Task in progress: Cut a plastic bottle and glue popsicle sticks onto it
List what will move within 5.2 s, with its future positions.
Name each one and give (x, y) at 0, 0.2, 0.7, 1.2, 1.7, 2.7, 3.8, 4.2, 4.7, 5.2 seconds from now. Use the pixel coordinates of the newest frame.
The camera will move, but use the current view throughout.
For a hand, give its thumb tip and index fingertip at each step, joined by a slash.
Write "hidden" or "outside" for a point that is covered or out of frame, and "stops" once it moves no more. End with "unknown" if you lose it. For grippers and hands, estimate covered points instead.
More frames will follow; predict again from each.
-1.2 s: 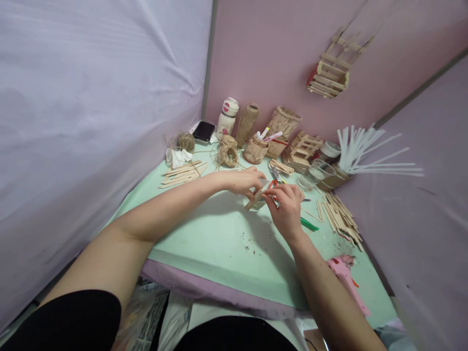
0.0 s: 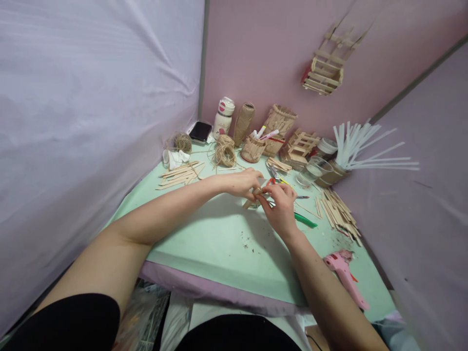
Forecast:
right hand: (259, 193)/(260, 193) (259, 194)/(261, 190) (253, 204)/(259, 186) (252, 203)/(259, 187) (253, 200)/(257, 189) (261, 192)/(261, 191) (261, 191)/(260, 193) (268, 191)/(275, 176) (256, 203)/(264, 179) (256, 203)/(265, 179)

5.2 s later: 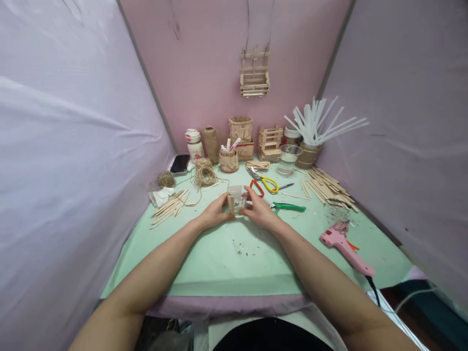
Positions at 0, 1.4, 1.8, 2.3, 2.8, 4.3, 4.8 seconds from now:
clear cut plastic bottle with glued sticks: (237, 200) (238, 194) (238, 198) (234, 204) (237, 205) (241, 208) (243, 186)
left hand: (237, 218)/(236, 194) (227, 211)/(235, 195) (229, 210)/(234, 192) (232, 220)/(234, 194) (236, 218)/(235, 192) (240, 222)/(239, 196) (252, 198)/(250, 173)
right hand: (239, 210)/(241, 186) (239, 197)/(237, 198) (236, 205)/(238, 197) (233, 220)/(238, 200) (245, 219)/(250, 192) (266, 218)/(266, 202) (251, 238)/(249, 224)

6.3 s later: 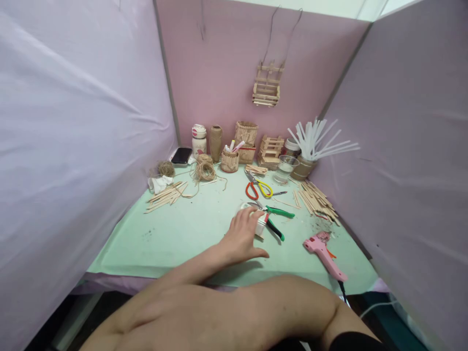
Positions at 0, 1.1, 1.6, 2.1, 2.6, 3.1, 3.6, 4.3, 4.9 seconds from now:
clear cut plastic bottle with glued sticks: (258, 220) (256, 198) (243, 186) (242, 191) (234, 197) stops
left hand: (267, 254)/(266, 215) (256, 212)/(248, 183) (242, 191)/(244, 186) (236, 199)/(242, 195) (230, 210)/(234, 196) (231, 207)/(236, 192) (228, 197)/(228, 176) (226, 187)/(221, 172) (244, 219)/(242, 216)

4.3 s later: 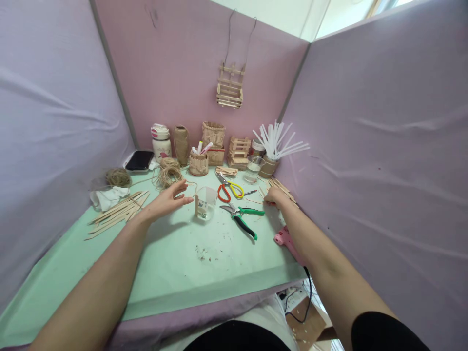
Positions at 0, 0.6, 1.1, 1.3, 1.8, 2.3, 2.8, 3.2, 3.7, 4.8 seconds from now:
wooden popsicle stick: hidden (211, 224) (207, 226) (207, 223) (202, 225) (202, 227) (204, 224) (205, 226) stops
pink hot glue gun: (286, 242) (286, 242) (286, 242) (287, 237) (290, 238) (242, 236) (241, 244) (240, 243) (242, 242) (246, 240)
left hand: (194, 196)/(188, 179) (216, 229)/(213, 225) (208, 223)/(207, 224) (206, 220)/(205, 222) (201, 216)/(195, 222) (197, 215)/(196, 212) (200, 221)/(202, 220) (203, 226)/(206, 223) stops
right hand: (269, 202)/(268, 202) (222, 235)/(221, 242) (233, 240)/(234, 236) (278, 236)/(281, 231) (284, 240)/(293, 247) (248, 245)/(238, 248) (245, 252)/(233, 260) (246, 250)/(234, 261) (246, 249)/(237, 263) (250, 247)/(243, 259)

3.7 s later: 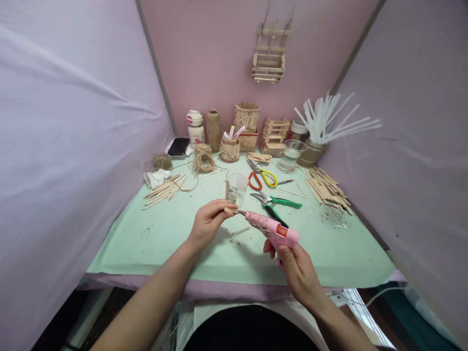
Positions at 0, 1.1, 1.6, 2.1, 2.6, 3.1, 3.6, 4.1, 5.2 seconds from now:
wooden popsicle stick: (235, 212) (237, 210) (236, 208) (237, 208) (237, 207) (224, 202) (225, 189) (226, 182) (229, 192)
pink hot glue gun: (274, 232) (279, 231) (284, 228) (282, 228) (288, 225) (320, 234) (327, 244) stops
left hand: (234, 211)/(237, 208) (232, 209)/(234, 206) (229, 206)/(232, 204) (230, 207)/(234, 204) (228, 204)/(232, 202) (221, 199)/(222, 197) (224, 193)/(227, 189) (227, 192)/(230, 184) (226, 190)/(228, 191)
right hand: (278, 240)/(266, 251) (283, 239)/(273, 249) (288, 235)/(277, 247) (287, 235)/(276, 247) (291, 231)/(285, 240) (321, 239)/(327, 235) (246, 186)/(241, 178) (240, 186)/(235, 180) (234, 185)/(237, 191)

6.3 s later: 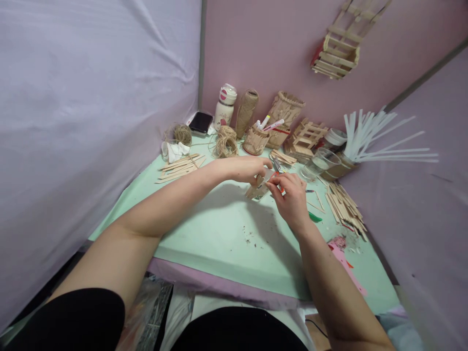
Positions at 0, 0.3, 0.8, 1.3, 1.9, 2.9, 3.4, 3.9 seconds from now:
wooden popsicle stick: (254, 187) (254, 187) (254, 187) (254, 189) (255, 189) (256, 185) (258, 185) (266, 184)
left hand: (254, 184)/(255, 187) (254, 184)/(256, 187) (257, 186)/(261, 187) (260, 187)/(259, 187) (259, 186)/(259, 187) (257, 185)/(258, 185) (252, 193)/(262, 163) (272, 192)/(268, 189)
right hand: (268, 182)/(267, 187) (267, 180)/(267, 185) (267, 179)/(268, 184) (261, 186)/(270, 173) (255, 192)/(267, 172) (262, 185)/(261, 184) (264, 186)/(272, 173) (277, 180)/(275, 173)

